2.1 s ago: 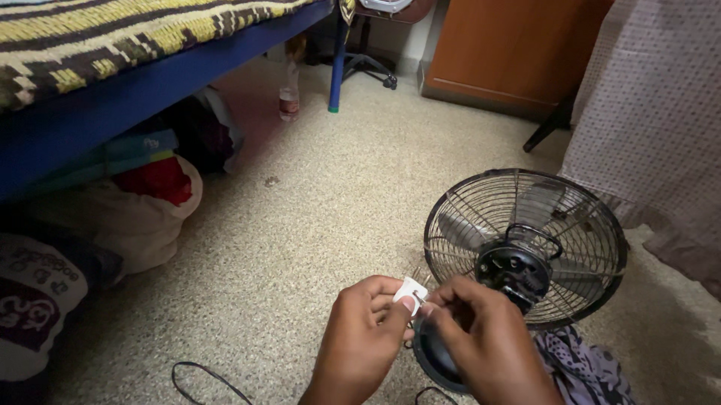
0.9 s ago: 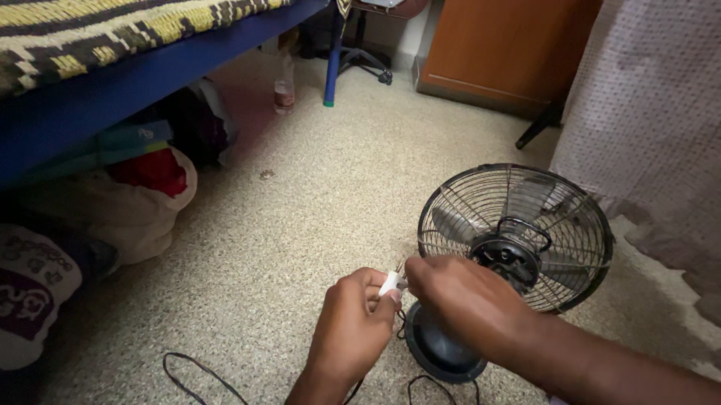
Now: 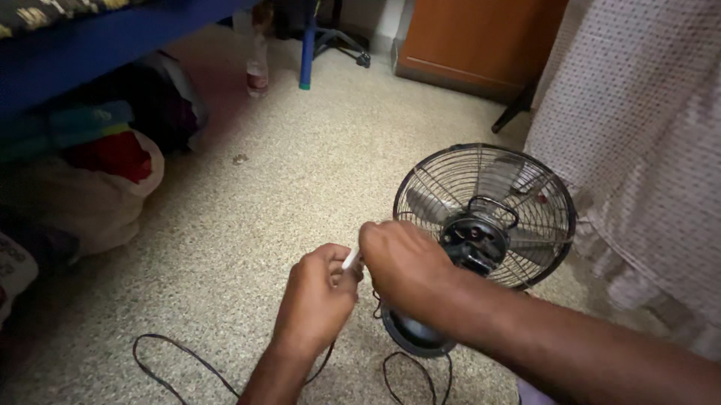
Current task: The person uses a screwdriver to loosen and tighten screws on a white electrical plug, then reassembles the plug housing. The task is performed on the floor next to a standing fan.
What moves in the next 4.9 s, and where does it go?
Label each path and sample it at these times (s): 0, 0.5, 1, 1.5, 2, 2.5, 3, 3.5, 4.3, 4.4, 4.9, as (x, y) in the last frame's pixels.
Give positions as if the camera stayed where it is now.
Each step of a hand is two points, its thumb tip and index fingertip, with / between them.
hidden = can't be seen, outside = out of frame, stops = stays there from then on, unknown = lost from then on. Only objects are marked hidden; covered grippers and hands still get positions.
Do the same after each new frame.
white two-pin plug: (351, 260) (336, 254) (341, 253) (349, 255) (350, 252) (355, 251) (349, 254) (363, 259) stops
black-handled screwdriver: hidden hidden hidden hidden hidden hidden (403, 334) (391, 278) (380, 269) stops
left hand: (354, 270)/(354, 263) (340, 261)/(342, 248) (346, 262)/(342, 261) (353, 259)/(349, 258) (357, 259)/(351, 254) (353, 259)/(357, 253) (347, 253)/(350, 253) (360, 264)/(363, 255) (364, 264)/(366, 254) (364, 263)/(365, 258) (366, 269)/(368, 262)
right hand: (378, 265)/(372, 251) (371, 271)/(365, 251) (364, 261)/(362, 257) (362, 260)/(364, 262) (368, 258)/(371, 257) (398, 262)/(379, 243) (408, 333)/(399, 325) (386, 283)/(391, 278) (383, 277)/(381, 279) (385, 279)/(383, 279) (389, 275)/(390, 274)

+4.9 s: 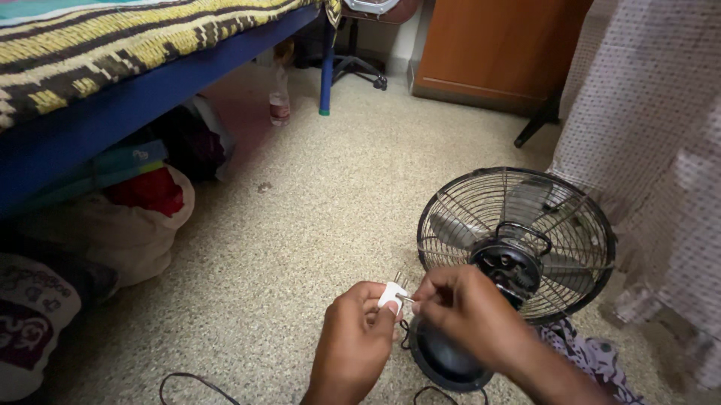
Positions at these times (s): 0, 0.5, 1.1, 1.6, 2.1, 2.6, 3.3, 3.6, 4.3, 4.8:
white two-pin plug: (392, 296) (392, 289) (391, 295) (386, 294) (392, 295) (389, 299) (379, 290) (378, 290) (377, 291) (370, 282)
left hand: (395, 305)/(397, 297) (391, 294)/(396, 287) (395, 303)/(394, 291) (388, 303)/(389, 295) (395, 305)/(394, 295) (391, 307)/(389, 298) (381, 302)/(386, 296) (382, 299)/(383, 291) (382, 300)/(384, 292) (374, 284)/(375, 278)
right hand: (420, 311)/(420, 310) (422, 302)/(421, 306) (416, 302)/(421, 306) (429, 312)/(404, 291) (418, 303)/(422, 306) (412, 303)/(417, 298) (410, 304)/(403, 288) (405, 297)/(399, 291) (415, 297)/(402, 280) (392, 292)/(389, 278)

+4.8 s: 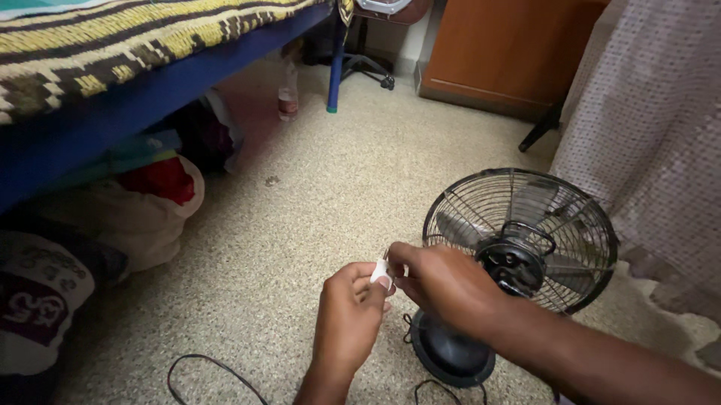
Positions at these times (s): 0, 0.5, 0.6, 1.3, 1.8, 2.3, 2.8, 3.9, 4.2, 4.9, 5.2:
black-handled screwdriver: hidden (414, 270) (411, 272) (404, 273) (402, 272) hidden hidden hidden hidden (451, 311) (452, 315)
right hand: (403, 285)/(401, 272) (419, 276)/(418, 275) (415, 278)/(415, 280) (410, 281)/(409, 274) (420, 281)/(406, 271) (411, 271)/(401, 265) (408, 271)/(404, 277) (410, 279)/(399, 283) (418, 290)/(404, 276) (464, 321)/(456, 312) (460, 326)/(460, 308)

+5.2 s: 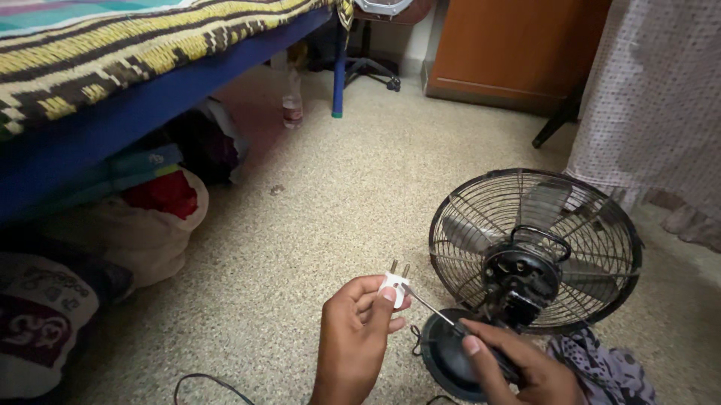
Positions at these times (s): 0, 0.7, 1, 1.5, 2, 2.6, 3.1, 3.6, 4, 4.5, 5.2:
black-handled screwdriver: (460, 328) (451, 322) (452, 312) (459, 304) (444, 284) (438, 286) (439, 279) (442, 282) (439, 288) (436, 294) (418, 288)
right hand: (468, 340)/(468, 320) (451, 334)/(457, 307) (456, 325)/(459, 301) (458, 307)/(465, 298) (453, 295)/(456, 288) (438, 302)/(448, 295) (432, 291)/(439, 276) (453, 296)/(455, 286) (442, 305)/(443, 292) (426, 299)/(436, 298) (432, 303)/(431, 294)

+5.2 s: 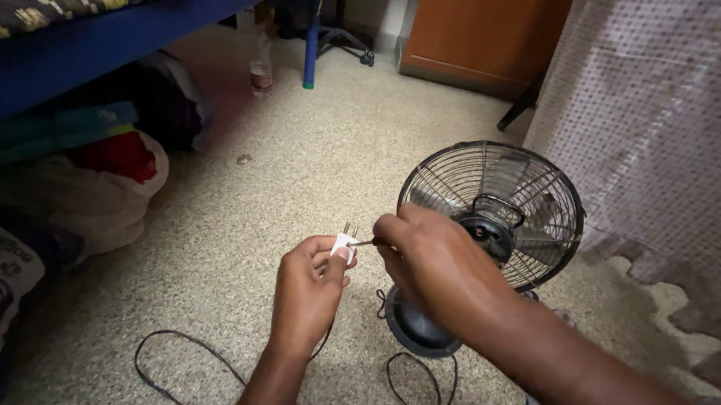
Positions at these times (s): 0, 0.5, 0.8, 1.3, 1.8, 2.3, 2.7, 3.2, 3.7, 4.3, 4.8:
black-handled screwdriver: (375, 241) (371, 239) (367, 232) (369, 233) (372, 232) (384, 235) (383, 233) (384, 234) (393, 234) (378, 233) (364, 236)
left hand: (346, 248)/(348, 245) (345, 250)/(346, 246) (338, 243)/(341, 239) (339, 244)/(340, 239) (338, 242)/(342, 237) (335, 240)/(341, 235) (335, 240)/(342, 237) (334, 239)/(341, 236) (344, 247)/(348, 243) stops
right hand: (388, 254)/(387, 247) (386, 241)/(412, 238) (369, 233)/(376, 216) (373, 228)/(382, 224) (379, 232)/(381, 229) (387, 240)/(391, 230) (384, 239)/(390, 231) (385, 239)/(389, 231) (390, 231)/(420, 254) (380, 242)/(387, 239) (387, 251)/(377, 240)

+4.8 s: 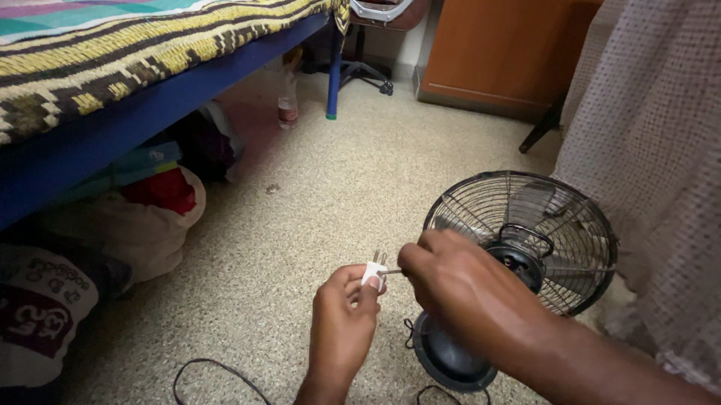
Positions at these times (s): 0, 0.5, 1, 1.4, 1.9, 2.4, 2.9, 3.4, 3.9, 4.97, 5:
white two-pin plug: (374, 276) (375, 274) (372, 274) (383, 293) (376, 312) (402, 325) (435, 357) (428, 339) (420, 341) (361, 308) (363, 309)
black-handled screwdriver: (398, 271) (404, 272) (425, 284) (428, 381) (444, 369) (445, 341) (450, 360) (463, 350) (475, 349) outside outside
left hand: (376, 280)/(377, 275) (377, 277)/(377, 270) (373, 276)/(374, 270) (382, 303)/(372, 272) (357, 327)/(362, 310) (391, 339)/(394, 328) (430, 366)/(429, 350) (431, 354)/(426, 329) (430, 354)/(416, 335) (363, 312)/(364, 317) (361, 309)/(363, 315)
right hand: (421, 287)/(411, 275) (422, 283)/(414, 263) (425, 293)/(427, 265) (436, 373)/(436, 375) (442, 366)/(443, 366) (453, 356)/(442, 346) (439, 368)/(436, 352) (465, 356)/(464, 347) (454, 358)/(449, 348) outside outside

